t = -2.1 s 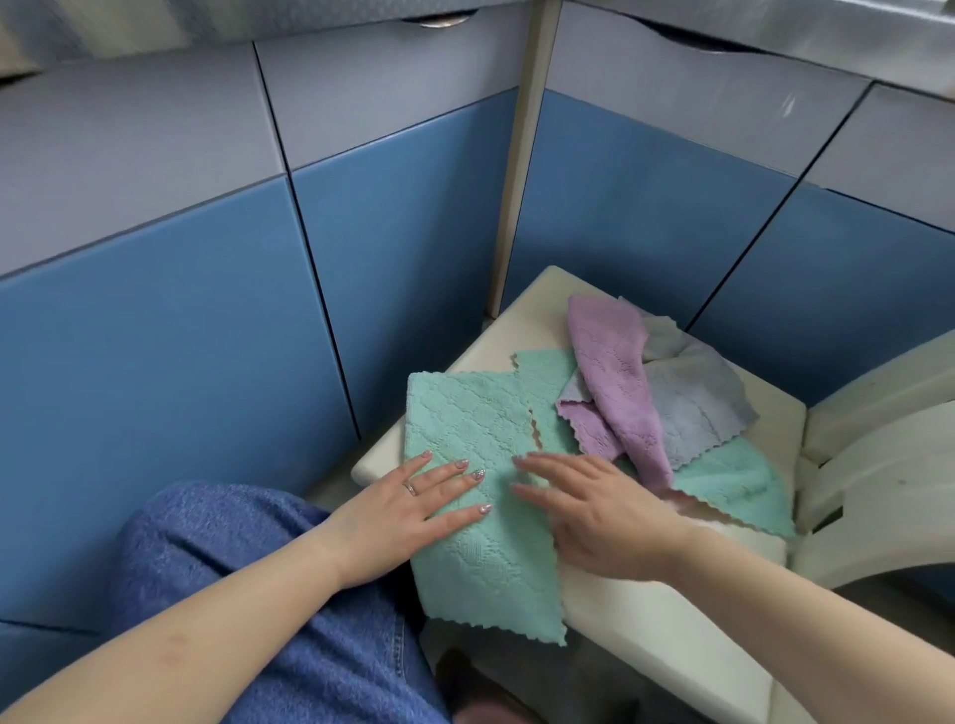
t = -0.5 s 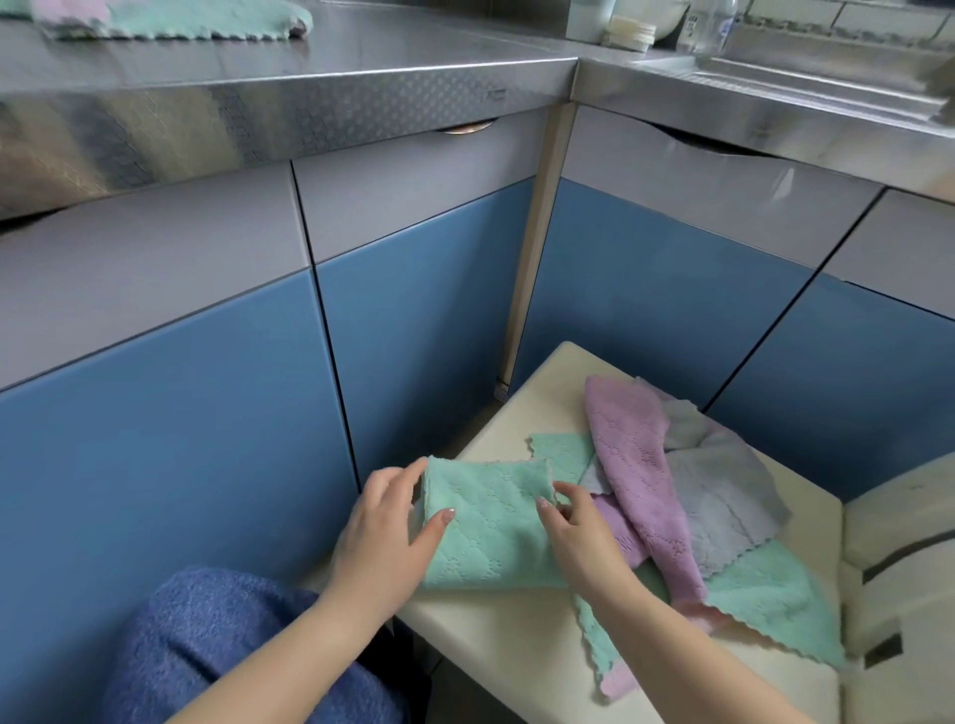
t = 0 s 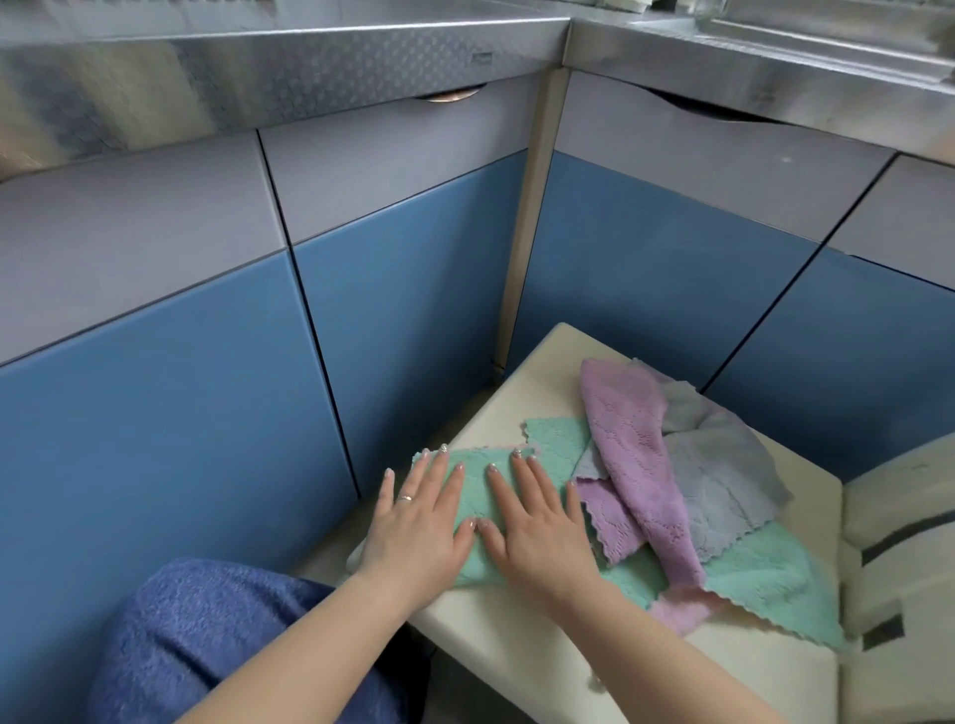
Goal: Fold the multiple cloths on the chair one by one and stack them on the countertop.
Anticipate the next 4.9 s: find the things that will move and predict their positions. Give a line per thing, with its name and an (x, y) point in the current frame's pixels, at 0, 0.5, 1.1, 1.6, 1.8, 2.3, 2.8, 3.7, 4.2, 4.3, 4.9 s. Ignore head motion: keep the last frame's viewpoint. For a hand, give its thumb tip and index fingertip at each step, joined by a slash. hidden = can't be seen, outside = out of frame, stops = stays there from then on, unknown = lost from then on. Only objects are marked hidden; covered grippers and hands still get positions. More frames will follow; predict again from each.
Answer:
mint green quilted cloth: (477, 511) (479, 516) (442, 483) (142, 74) hidden hidden hidden outside hidden hidden hidden
left hand: (467, 519)/(450, 482) (429, 508)/(412, 455) (381, 473)/(404, 430) (46, 135)/outside unknown
right hand: (476, 521)/(491, 494) (524, 499)/(540, 463) (504, 484)/(508, 481) (371, 133)/(345, 117) outside unknown

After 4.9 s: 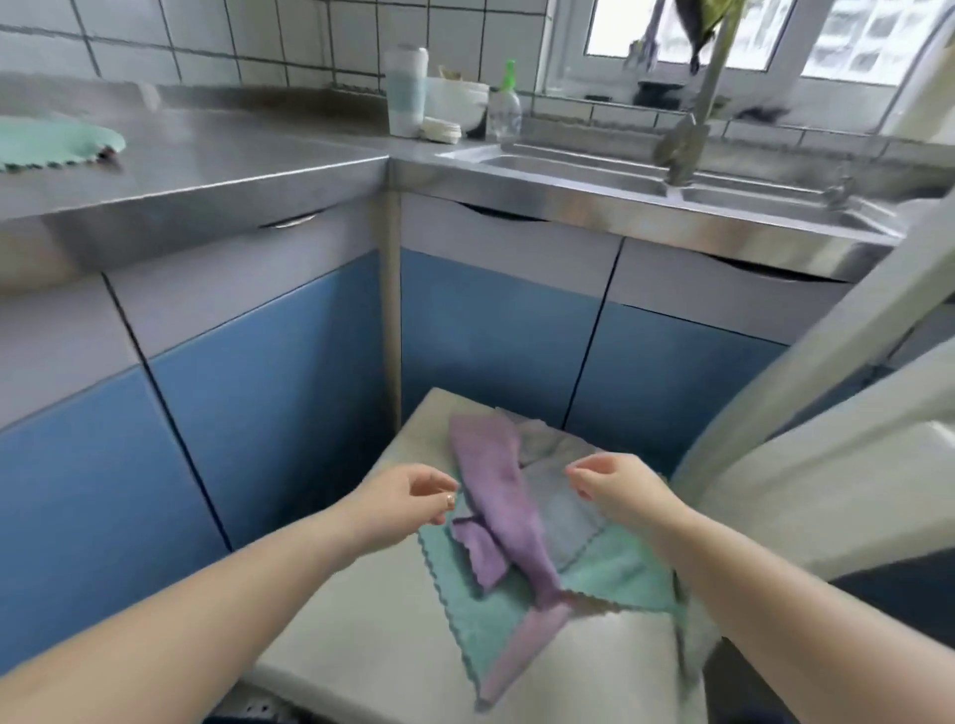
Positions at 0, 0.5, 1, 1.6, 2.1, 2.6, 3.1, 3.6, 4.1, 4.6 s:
purple cloth with grey backing: (515, 485) (521, 472) (520, 484) (529, 463) (464, 398) (405, 341) (401, 614) (410, 595) (419, 585) (428, 584)
left hand: (449, 498)/(459, 493) (538, 535)/(546, 530) (491, 513)/(496, 507) (454, 446)/(451, 441) (388, 321)/(364, 325) (278, 251)/(289, 248) (260, 623)/(267, 632) (303, 538)/(306, 546) (324, 513)/(324, 525) (350, 528)/(361, 499)
right hand: (568, 471)/(561, 477) (525, 551)/(530, 551) (519, 548)/(522, 531) (592, 469)/(586, 469) (602, 321)/(593, 320) (563, 304)/(551, 296) (512, 614)/(517, 625) (513, 529)/(509, 538) (510, 518)/(525, 538) (488, 504)/(501, 480)

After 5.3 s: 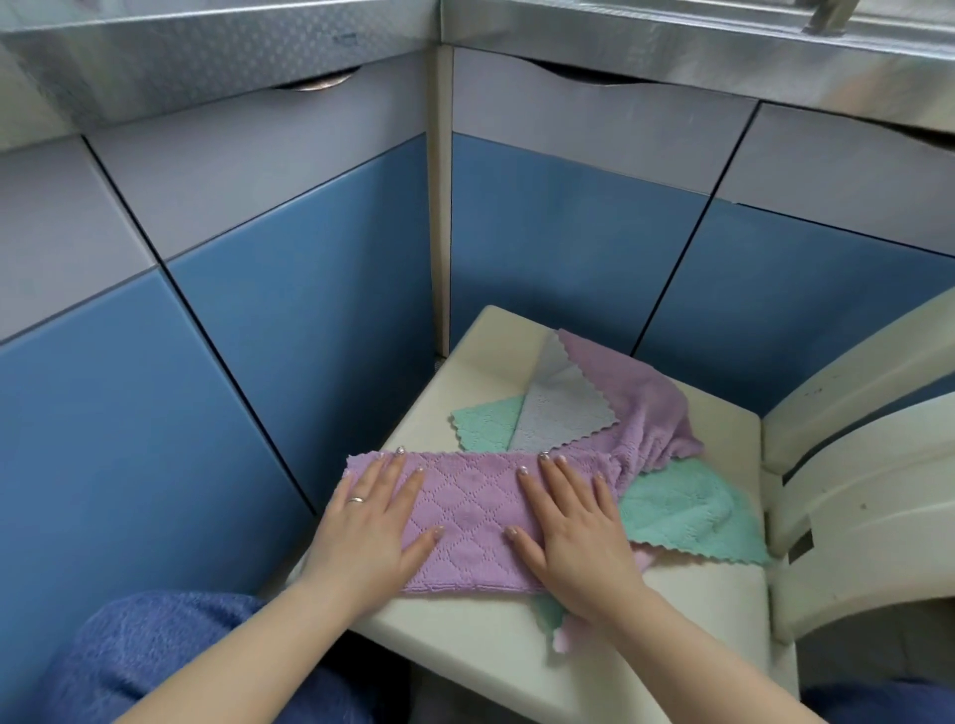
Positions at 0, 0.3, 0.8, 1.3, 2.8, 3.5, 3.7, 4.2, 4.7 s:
purple cloth with grey backing: (475, 522) (463, 522) (461, 523) (451, 521) (469, 568) (468, 471) (470, 476) (468, 476) (457, 474)
left hand: (434, 523)/(403, 503) (402, 519)/(369, 459) (414, 577)/(421, 538) (434, 592)/(439, 582) (383, 657)/(451, 576) (433, 459)/(425, 477) (432, 461)/(426, 471) (428, 456)/(412, 457) (441, 493)/(443, 484)
right hand: (510, 521)/(529, 495) (518, 524)/(541, 486) (444, 461)/(435, 435) (449, 453)/(450, 436) (518, 575)/(495, 520) (511, 473)/(518, 475) (511, 449)/(515, 467) (511, 439)/(524, 419) (463, 492)/(468, 471)

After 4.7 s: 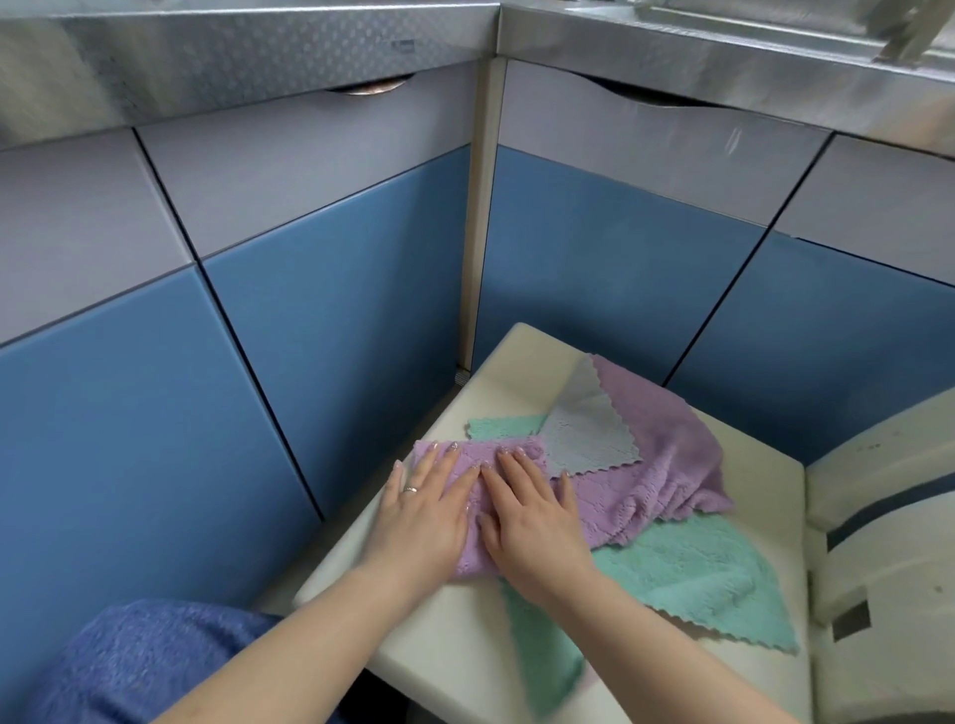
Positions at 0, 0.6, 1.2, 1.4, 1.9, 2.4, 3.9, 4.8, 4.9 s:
purple cloth with grey backing: (477, 500) (485, 508) (481, 493) (472, 463) (304, 318) hidden hidden hidden hidden
left hand: (459, 520)/(461, 508) (445, 504)/(406, 441) (418, 466)/(420, 473) (400, 428)/(394, 437) (196, 296)/(224, 258) unknown
right hand: (484, 521)/(488, 497) (529, 485)/(549, 430) (537, 478)/(533, 462) (540, 440)/(520, 440) (443, 272)/(410, 217) unknown

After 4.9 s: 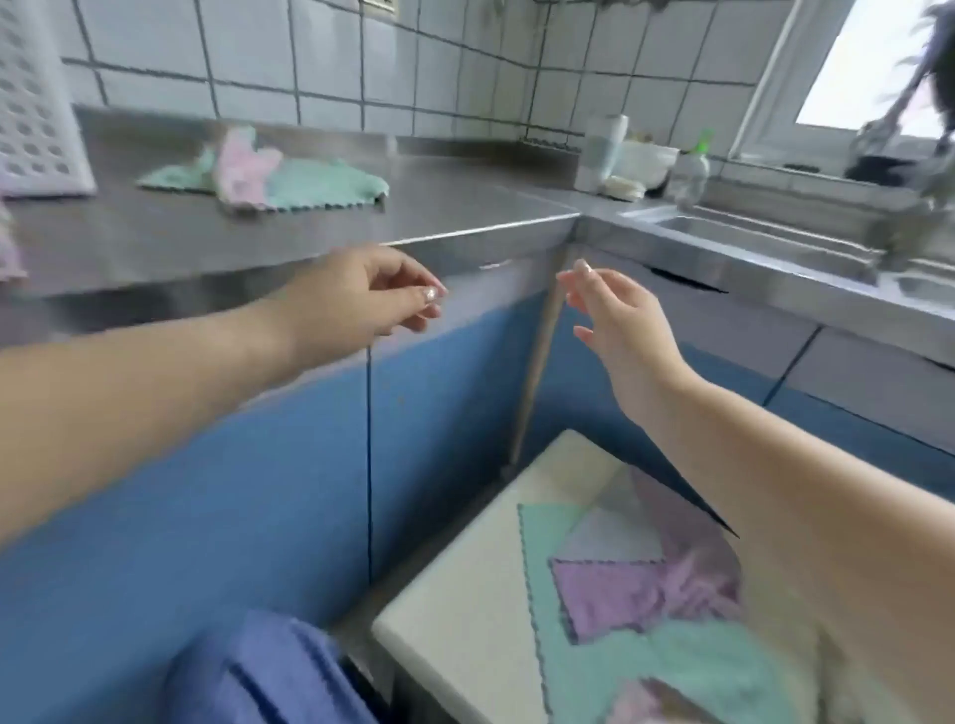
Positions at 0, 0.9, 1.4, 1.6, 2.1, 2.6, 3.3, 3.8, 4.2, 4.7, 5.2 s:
purple cloth with grey backing: (649, 567) (665, 581) (669, 579) (668, 565) (675, 495) (655, 419) (686, 380) (618, 612) (608, 615) (595, 611) (597, 608)
left hand: (434, 296)/(447, 302) (649, 544)/(647, 538) (670, 549)/(659, 553) (666, 500)/(669, 510) (651, 366)/(665, 381) (567, 279)/(570, 294) (531, 311)/(541, 311) (499, 540)/(507, 546) (511, 531)/(520, 518) (501, 525)/(500, 504) (569, 583)/(579, 575)
right hand: (575, 263)/(553, 280) (690, 558)/(677, 547) (679, 555)/(671, 542) (696, 531)/(680, 489) (729, 432)/(736, 445) (791, 436)/(798, 449) (844, 379)/(825, 396) (737, 594)/(734, 613) (714, 592)/(710, 600) (692, 588)/(709, 618) (628, 586)/(619, 587)

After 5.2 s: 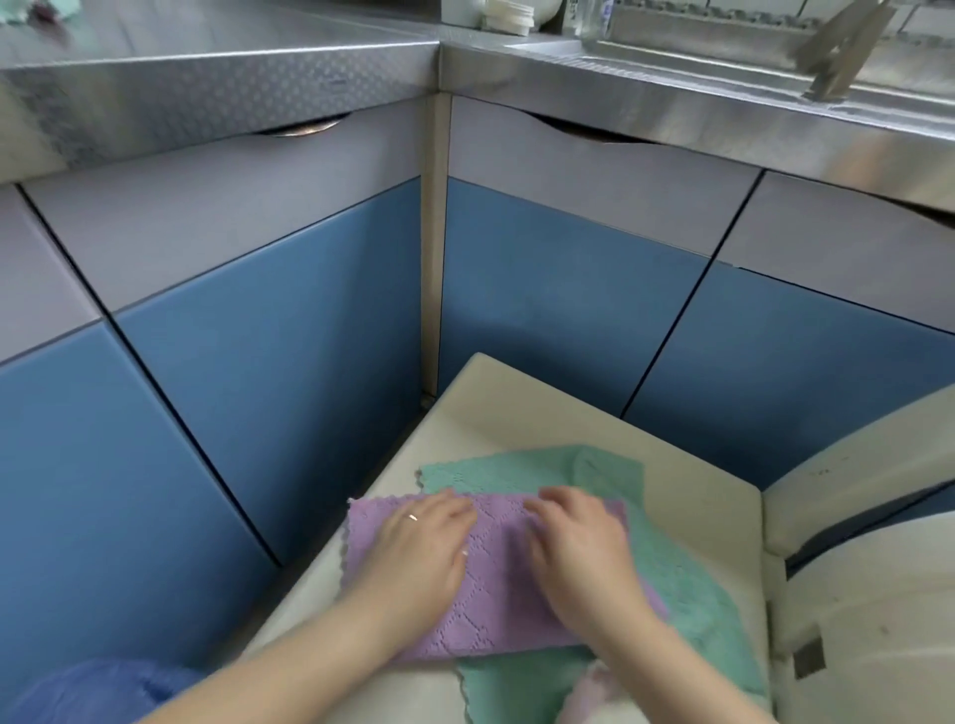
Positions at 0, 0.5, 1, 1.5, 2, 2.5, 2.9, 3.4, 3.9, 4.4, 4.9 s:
purple cloth with grey backing: (495, 575) (504, 574) (499, 576) (474, 576) (480, 582) (550, 559) (539, 689) (541, 712) (560, 589) (552, 571) (547, 574)
left hand: (462, 548)/(478, 527) (467, 607)/(444, 566) (462, 558)/(462, 540) (485, 655)/(504, 660) (472, 645)/(492, 649) (473, 531)/(504, 521) (486, 691)/(478, 626) outside/(508, 712) (523, 562)/(508, 599) (514, 552)/(515, 519) (502, 566)/(504, 511)
right hand: (535, 532)/(527, 528) (549, 591)/(571, 539) (551, 521)/(557, 496) (475, 521)/(478, 504) (488, 493)/(494, 497) (569, 433)/(561, 447) (606, 627)/(614, 589) outside/(602, 699) (633, 611)/(617, 625) (612, 583)/(629, 614) (610, 568)/(611, 550)

